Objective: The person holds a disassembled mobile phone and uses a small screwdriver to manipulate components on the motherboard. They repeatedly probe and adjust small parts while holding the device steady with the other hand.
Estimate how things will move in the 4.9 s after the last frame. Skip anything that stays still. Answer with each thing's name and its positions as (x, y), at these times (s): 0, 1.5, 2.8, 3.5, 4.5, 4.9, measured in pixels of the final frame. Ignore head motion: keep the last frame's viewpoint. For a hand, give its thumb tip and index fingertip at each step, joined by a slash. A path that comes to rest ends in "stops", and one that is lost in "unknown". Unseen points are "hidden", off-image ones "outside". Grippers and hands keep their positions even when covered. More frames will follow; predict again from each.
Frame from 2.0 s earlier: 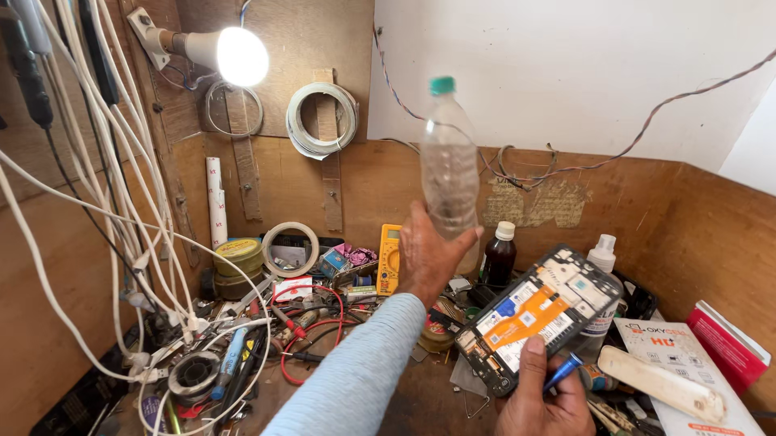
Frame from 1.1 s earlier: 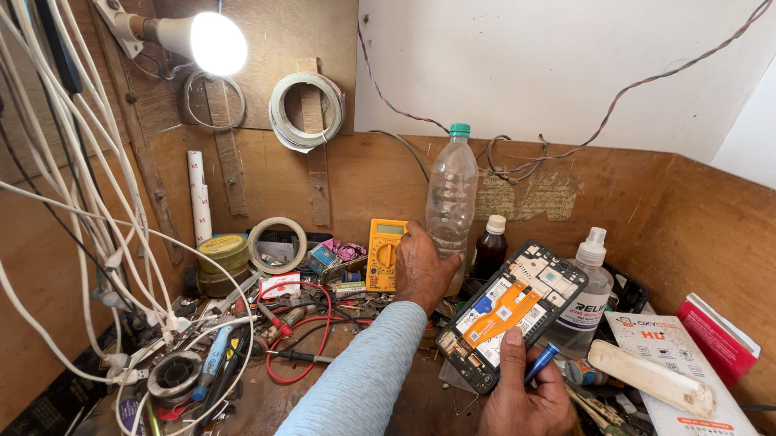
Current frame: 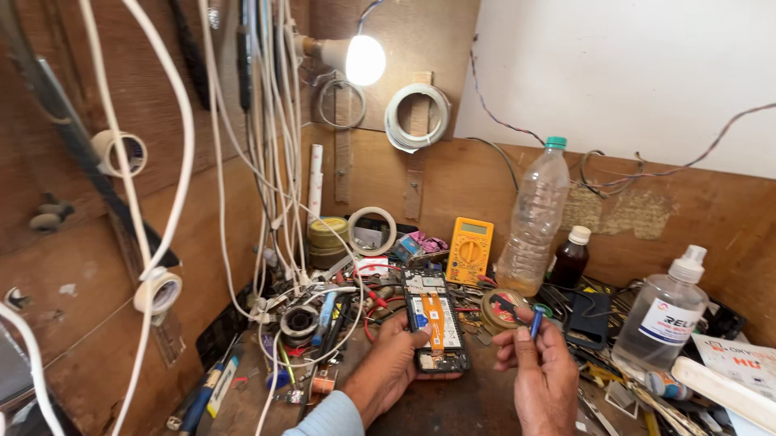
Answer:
small blue screwdriver: (535, 329) (465, 341) (457, 341) (461, 341) (461, 343) (459, 349)
left hand: (431, 324)/(440, 317) (434, 333)/(433, 315) (437, 337)/(440, 322) stops
right hand: (522, 330)/(518, 312) (466, 340)/(479, 309) (458, 342)/(470, 305) (463, 341)/(472, 303) (450, 349)/(469, 309) (453, 353)/(468, 314)

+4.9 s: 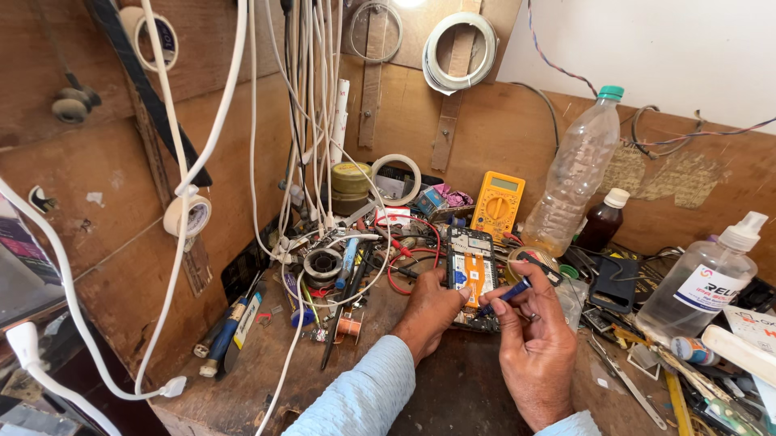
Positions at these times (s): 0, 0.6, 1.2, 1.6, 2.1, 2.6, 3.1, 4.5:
small blue screwdriver: (503, 298) (508, 293) (503, 292) (503, 291) (503, 293) (507, 291) (506, 287) (553, 291)
right hand: (496, 301)/(517, 262) (494, 297)/(522, 252) (493, 300)/(519, 251) (489, 298)/(519, 248) (496, 295)/(520, 251) (503, 299)/(524, 252) (499, 295)/(522, 254) (544, 292)/(592, 260)

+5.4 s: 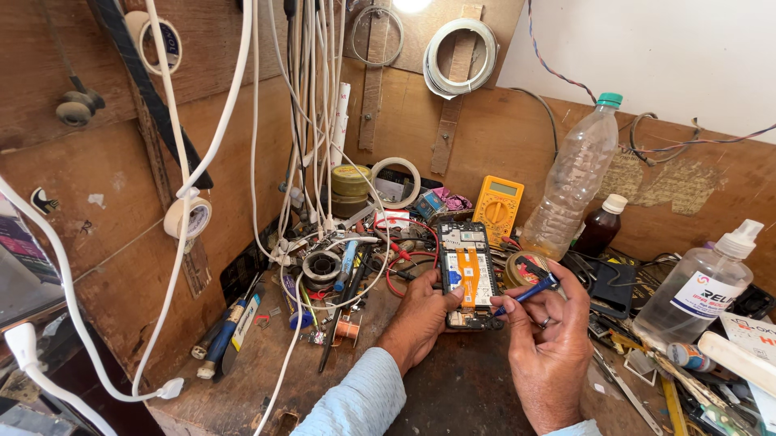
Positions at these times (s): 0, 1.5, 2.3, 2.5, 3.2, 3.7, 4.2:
small blue screwdriver: (526, 294) (513, 297) (547, 301) (559, 305) (551, 303) stops
right hand: (509, 302)/(548, 261) (509, 303)/(528, 258) (550, 294)/(585, 268) (563, 296)/(598, 275) (553, 294)/(585, 269) stops

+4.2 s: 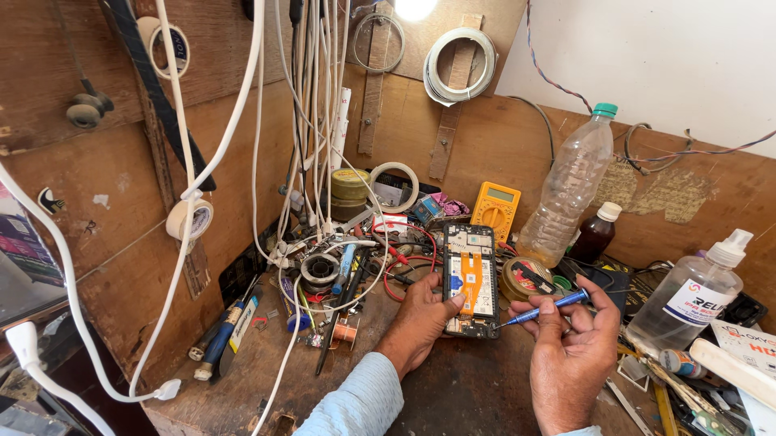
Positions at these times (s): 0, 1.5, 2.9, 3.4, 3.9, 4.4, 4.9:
small blue screwdriver: (543, 309) (543, 316) (515, 336) stops
right hand: (549, 300)/(578, 278) (549, 303)/(569, 285) (498, 328)/(498, 326) (490, 330)/(498, 329) (490, 333)/(497, 333) (488, 336)/(496, 336) (489, 342)/(498, 340)

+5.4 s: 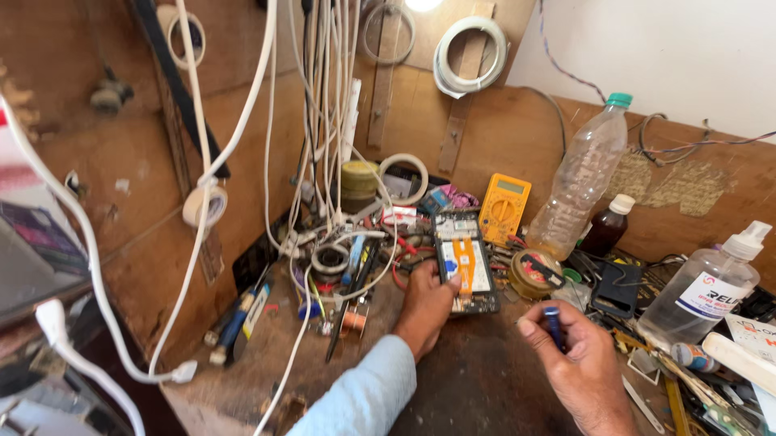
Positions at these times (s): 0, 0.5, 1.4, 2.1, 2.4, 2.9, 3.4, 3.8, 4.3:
disassembled smartphone with orange flex cable: (464, 263) (468, 263) (476, 264) (478, 269) stops
small blue screwdriver: (555, 329) (566, 329) (609, 309) (584, 310) (569, 311) (565, 309) (552, 314) (543, 316) (534, 317)
left hand: (457, 275)/(456, 263) (461, 277)/(462, 266) (468, 279)/(466, 265) (472, 283)/(468, 270) (478, 285)/(470, 275) (478, 285)/(472, 273) (474, 283)/(472, 271) (472, 280)/(472, 271) (478, 286)/(473, 276)
right hand: (525, 329)/(531, 329) (534, 318)/(541, 308) (582, 292)/(589, 291) (565, 293)/(563, 299) (550, 298)/(542, 302) (548, 297)/(542, 307) (534, 301)/(543, 319) (523, 306)/(526, 315) (510, 312)/(520, 331)

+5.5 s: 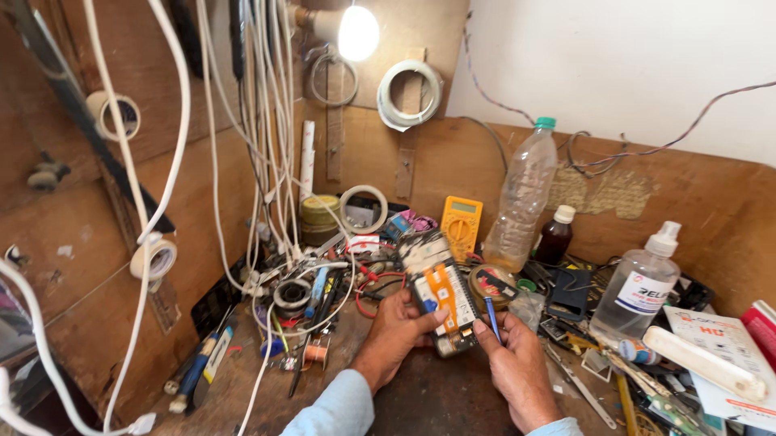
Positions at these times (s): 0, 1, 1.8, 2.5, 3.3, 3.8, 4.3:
disassembled smartphone with orange flex cable: (439, 293) (420, 338) (408, 343) stops
small blue screwdriver: (493, 322) (520, 306) (499, 333) (492, 357) (480, 360) (484, 355) hidden
left hand: (443, 311)/(438, 297) (455, 376)/(441, 302) (458, 360)/(417, 316) (454, 352)/(418, 308) stops
right hand: (476, 318)/(472, 319) (508, 305)/(496, 310) (507, 340)/(508, 338) (470, 344)/(470, 336) (466, 342)/(466, 340) (470, 343)/(471, 342) (464, 348)/(466, 341)

